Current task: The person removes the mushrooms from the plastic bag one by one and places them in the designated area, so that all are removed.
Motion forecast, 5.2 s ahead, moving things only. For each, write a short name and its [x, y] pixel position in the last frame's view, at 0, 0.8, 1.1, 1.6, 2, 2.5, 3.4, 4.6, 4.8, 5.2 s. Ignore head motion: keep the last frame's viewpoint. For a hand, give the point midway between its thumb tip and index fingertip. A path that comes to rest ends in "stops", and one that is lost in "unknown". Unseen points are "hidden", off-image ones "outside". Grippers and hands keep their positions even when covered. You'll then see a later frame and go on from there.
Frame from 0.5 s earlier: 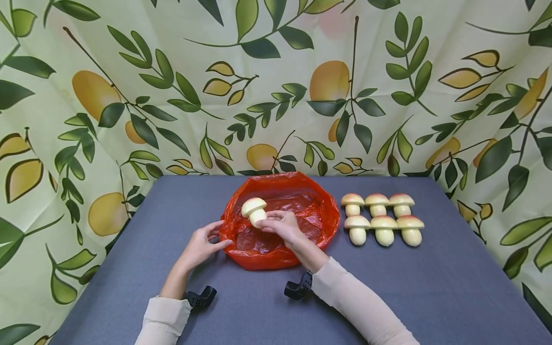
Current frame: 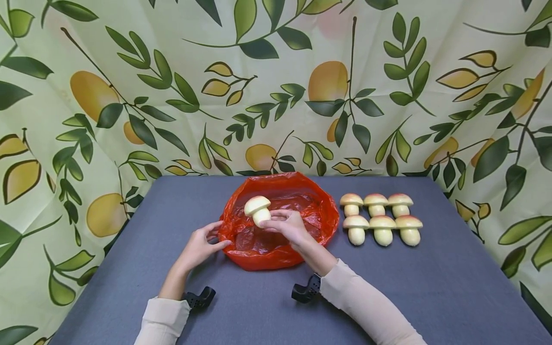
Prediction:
cream mushroom with reddish cap: [258, 209] [268, 205] [274, 206] [281, 218] [291, 225] [303, 233] [320, 239] [340, 242] [344, 243] [348, 245]
right hand: [265, 219] [275, 217] [281, 218] [289, 229] [299, 237] [310, 245] [326, 251] [346, 255] [350, 255] [357, 258]

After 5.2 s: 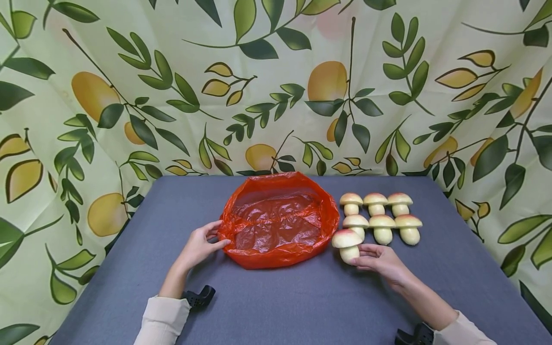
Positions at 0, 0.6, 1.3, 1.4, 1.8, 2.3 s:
cream mushroom with reddish cap: [348, 244] [355, 252] [362, 255] [362, 256] [364, 258] hidden
right hand: [357, 257] [364, 266] [370, 270] stops

